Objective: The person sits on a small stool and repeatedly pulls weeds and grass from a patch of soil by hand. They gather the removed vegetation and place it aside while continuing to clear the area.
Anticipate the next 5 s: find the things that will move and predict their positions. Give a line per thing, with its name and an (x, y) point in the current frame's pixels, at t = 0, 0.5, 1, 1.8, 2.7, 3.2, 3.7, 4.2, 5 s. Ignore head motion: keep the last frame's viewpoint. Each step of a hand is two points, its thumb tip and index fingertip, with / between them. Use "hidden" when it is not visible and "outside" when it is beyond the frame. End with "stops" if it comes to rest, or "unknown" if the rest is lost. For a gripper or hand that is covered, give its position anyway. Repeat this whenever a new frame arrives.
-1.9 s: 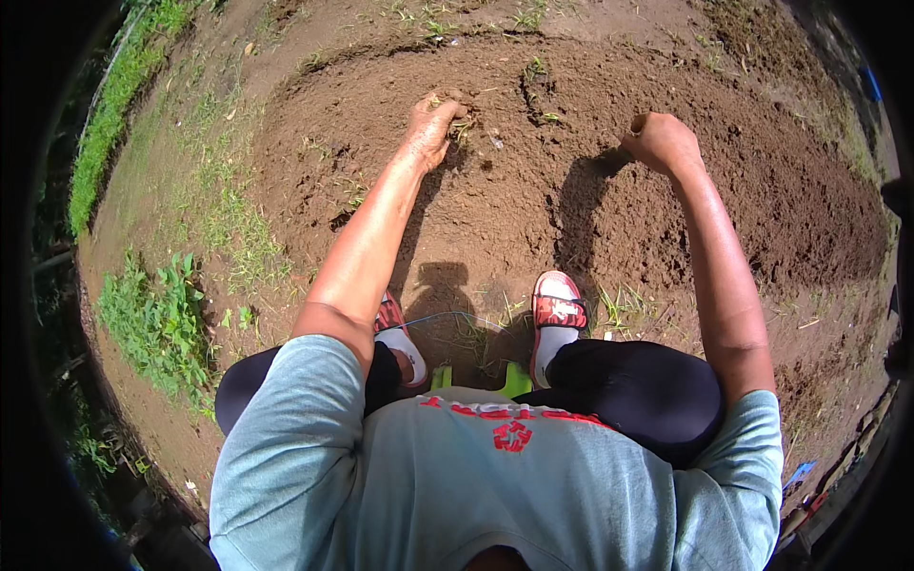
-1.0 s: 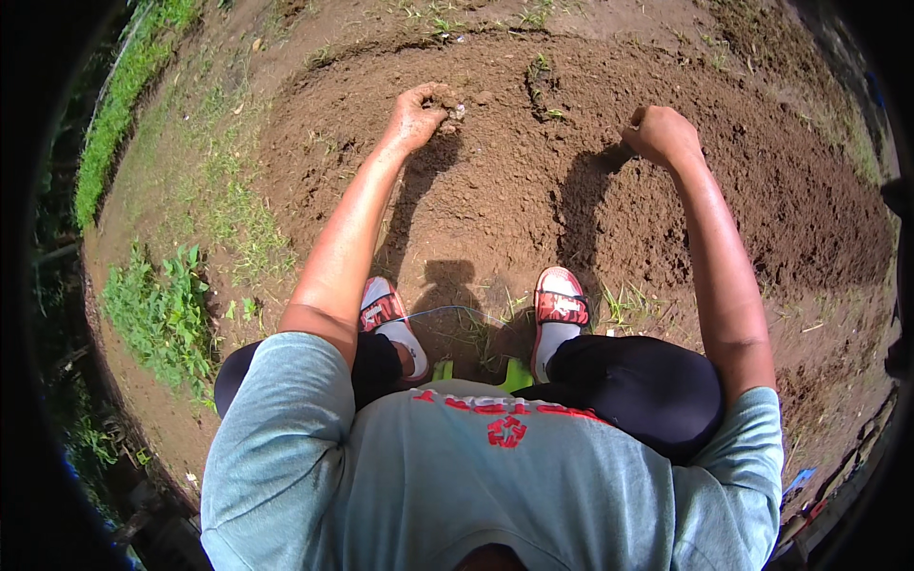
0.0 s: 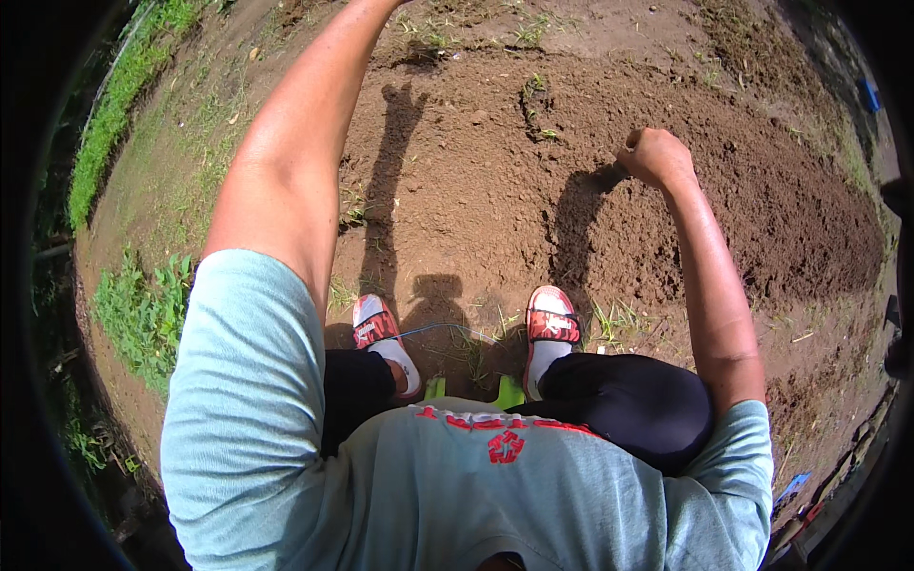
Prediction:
small green weed: (534, 87) (534, 87) (534, 87) (534, 87) (534, 87) (532, 108) hidden hidden hidden
left hand: outside (535, 177)/(560, 162) (512, 134)/(516, 111) (483, 124)/(474, 121) (483, 135)/(489, 127) (542, 152)/(557, 113) (480, 83)/(443, 89) (501, 162)/(503, 125) (443, 141)/(444, 117)
right hand: (623, 154)/(636, 152) (628, 162)/(641, 159) (630, 185)/(644, 177) (626, 190)/(637, 182) (625, 181)/(637, 177) stops

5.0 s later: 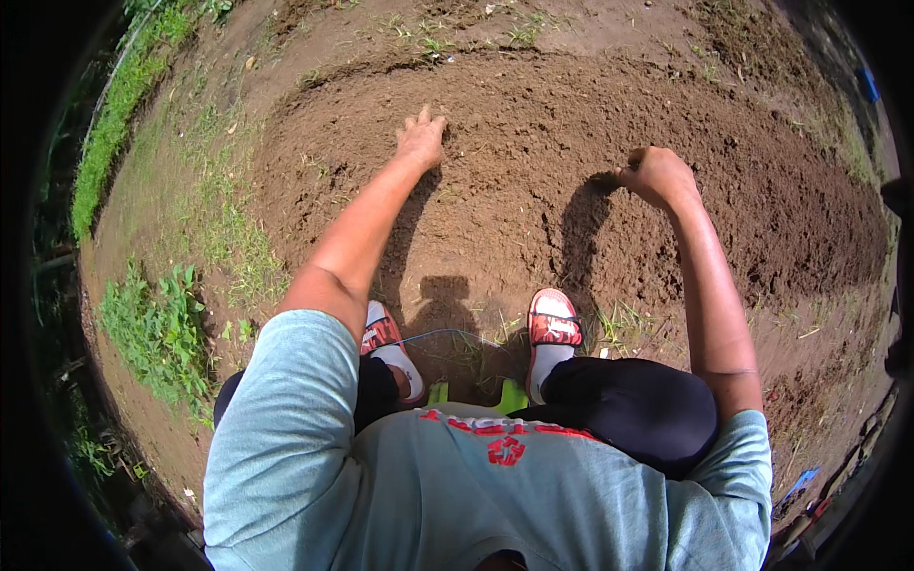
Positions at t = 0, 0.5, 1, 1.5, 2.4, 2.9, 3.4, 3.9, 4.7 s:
small dark hand trowel: (613, 180) (612, 180) (613, 179) (613, 178) (612, 177) (612, 176) (614, 176) (607, 181) (508, 142)
left hand: (440, 146)/(440, 121) (477, 166)/(479, 153) (473, 132)/(461, 107) (438, 151)/(428, 128) (483, 162)/(481, 143) (480, 132)/(482, 122) (451, 74)/(447, 67) (478, 53)/(469, 44) (389, 222)/(412, 217)
right hand: (623, 175)/(635, 172) (622, 176)/(636, 172) (623, 173)/(633, 167) (621, 174)/(635, 170) (622, 172)/(636, 166) (621, 170)/(637, 167) (619, 168)/(636, 156) (618, 181)/(628, 167) (517, 137)/(523, 126)

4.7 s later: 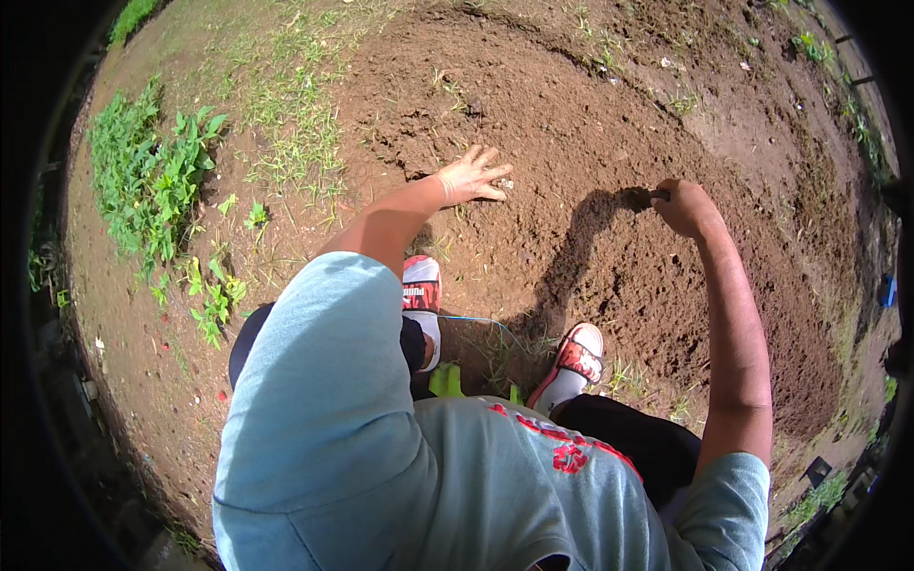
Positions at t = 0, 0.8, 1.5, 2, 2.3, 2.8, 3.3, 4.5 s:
left hand: (480, 187)/(504, 197) (588, 123)/(563, 93) (575, 209)/(584, 193) (577, 187)/(565, 159) (573, 147)/(565, 134) (589, 207)/(606, 189) (559, 135)/(559, 113) (572, 141)/(570, 114)

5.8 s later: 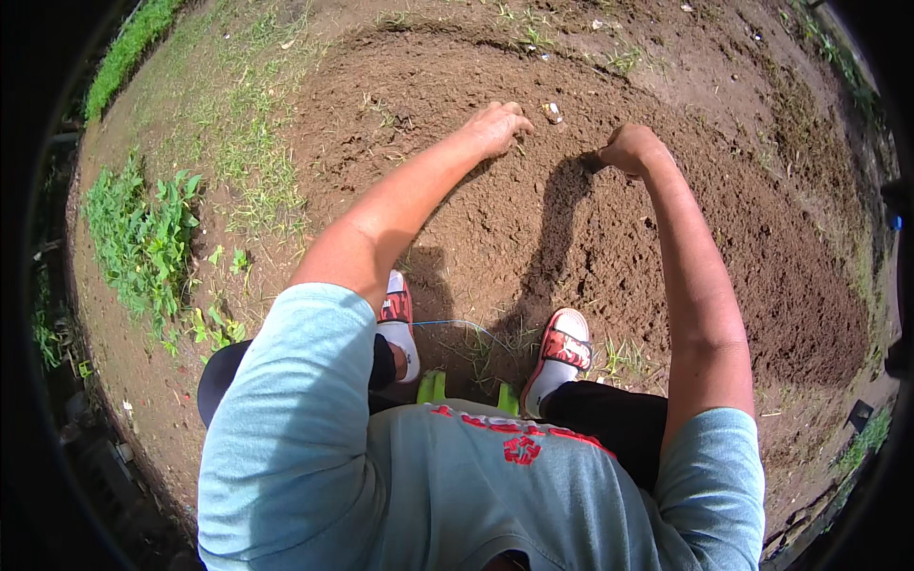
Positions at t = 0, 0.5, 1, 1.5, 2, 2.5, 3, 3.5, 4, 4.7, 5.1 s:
left hand: (508, 147)/(527, 131) (444, 35)/(446, 39) (496, 173)/(468, 162) (492, 136)/(486, 126) (474, 183)/(497, 173) (476, 121)/(474, 104) (478, 133)/(482, 114) (470, 123)/(464, 115) (466, 147)/(461, 136) (442, 20)/(438, 9) (493, 134)/(500, 126)

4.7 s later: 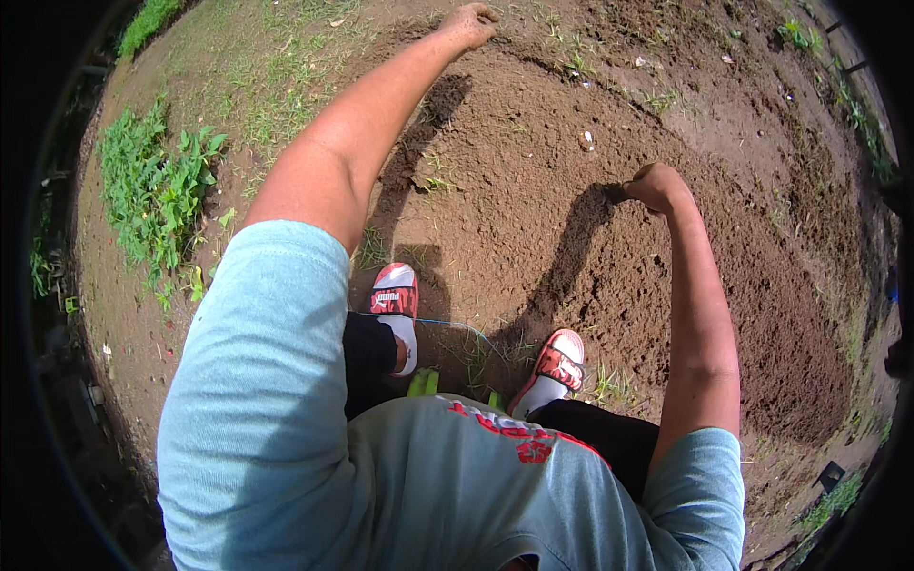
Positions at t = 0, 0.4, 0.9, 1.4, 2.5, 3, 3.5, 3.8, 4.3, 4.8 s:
green grass tuft: (437, 183) (437, 183) (437, 183) (456, 170) (462, 167) (477, 175) (502, 189) stops
left hand: (496, 34)/(493, 23) (524, 154)/(532, 148) (395, 139)/(355, 178) (459, 139)/(424, 153) (491, 109)/(484, 109) (516, 203)/(524, 182) (511, 129)/(496, 114) (518, 212)/(536, 186) (496, 161)/(502, 139) (537, 202)/(545, 191)

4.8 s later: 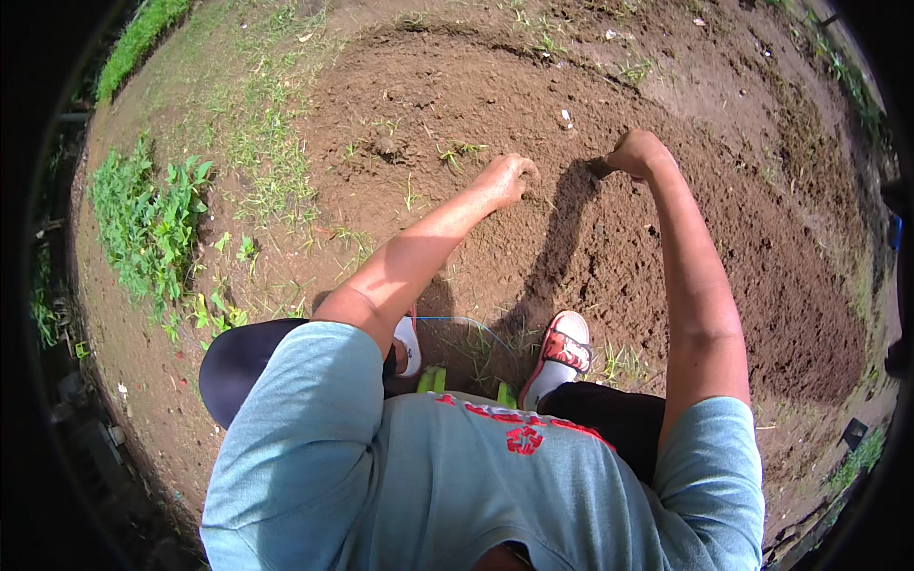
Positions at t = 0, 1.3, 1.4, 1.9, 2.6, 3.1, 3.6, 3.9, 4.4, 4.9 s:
green grass tuft: (457, 151) (504, 170) (501, 106) hidden hidden hidden hidden hidden hidden hidden
bunch of grass and roots: hidden hidden hidden hidden (474, 84) (468, 65) (455, 50) (480, 67) hidden hidden
left hand: (522, 187)/(529, 175) (512, 156)/(514, 150) (514, 103)/(513, 95) (438, 205)/(423, 191) (490, 103)/(475, 71) (491, 71)/(452, 65) (481, 64)/(448, 53) (488, 88)/(481, 50) (506, 178)/(510, 151) (474, 117)/(472, 92)

